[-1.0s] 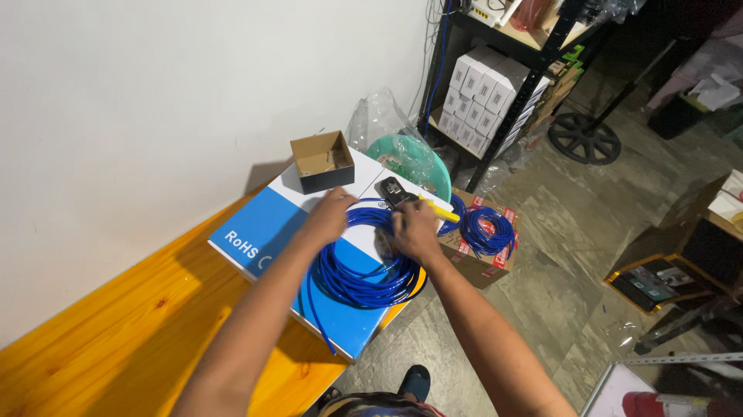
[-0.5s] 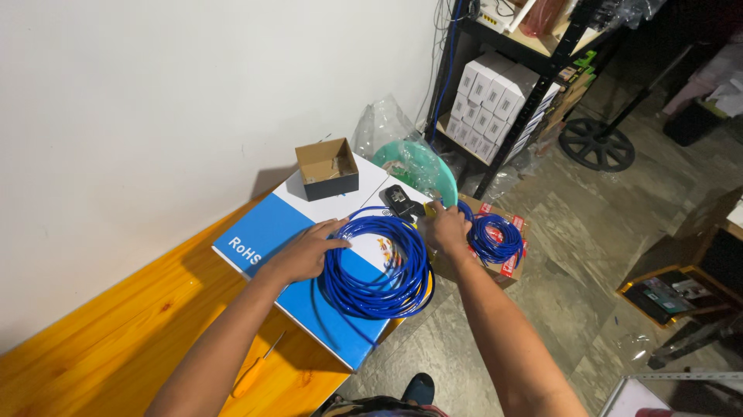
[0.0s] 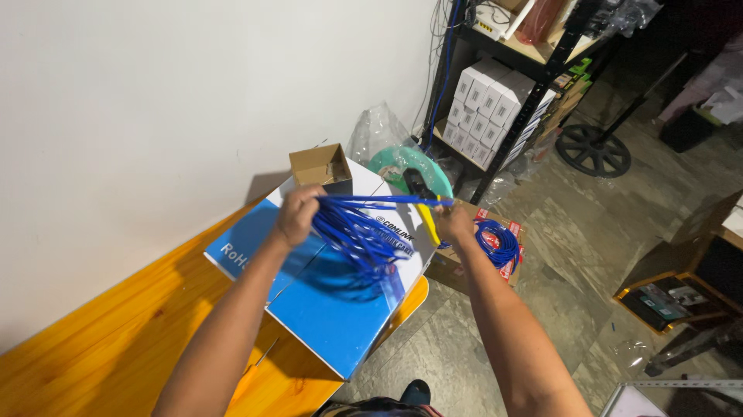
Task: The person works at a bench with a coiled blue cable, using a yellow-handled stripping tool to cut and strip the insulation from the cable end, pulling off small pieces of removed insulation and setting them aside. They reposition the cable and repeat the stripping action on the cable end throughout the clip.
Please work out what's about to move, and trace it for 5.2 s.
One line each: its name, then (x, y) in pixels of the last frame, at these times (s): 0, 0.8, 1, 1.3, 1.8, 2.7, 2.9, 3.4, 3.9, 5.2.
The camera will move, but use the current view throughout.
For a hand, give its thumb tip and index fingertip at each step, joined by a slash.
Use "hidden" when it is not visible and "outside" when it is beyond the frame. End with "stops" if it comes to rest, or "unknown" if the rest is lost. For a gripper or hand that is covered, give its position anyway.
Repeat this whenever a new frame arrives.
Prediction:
large coiled blue cable: (358, 235) (332, 267) (331, 269) (318, 266) (337, 272) (357, 284) (359, 284) stops
yellow-handled stripping tool: (426, 206) (402, 234) (402, 234) (402, 234) (402, 234) (402, 234) (446, 243) (500, 242) (492, 227) (472, 214)
left hand: (315, 204)/(323, 206) (324, 203)/(316, 224) (334, 205)/(322, 209) (376, 211)/(378, 200) (411, 220)/(413, 213) (432, 208)/(433, 203) (433, 207)/(433, 202) (436, 208)/(437, 202) (435, 211)/(434, 208) (439, 226)/(442, 219)
right hand: (432, 203)/(440, 204) (416, 232)/(414, 216) (408, 222)/(412, 206) (403, 212)/(402, 209) (421, 217)/(421, 214) (434, 232)/(449, 219) (418, 276)/(444, 234) (483, 245)/(467, 235) (464, 239)/(456, 250) (446, 250)/(445, 230)

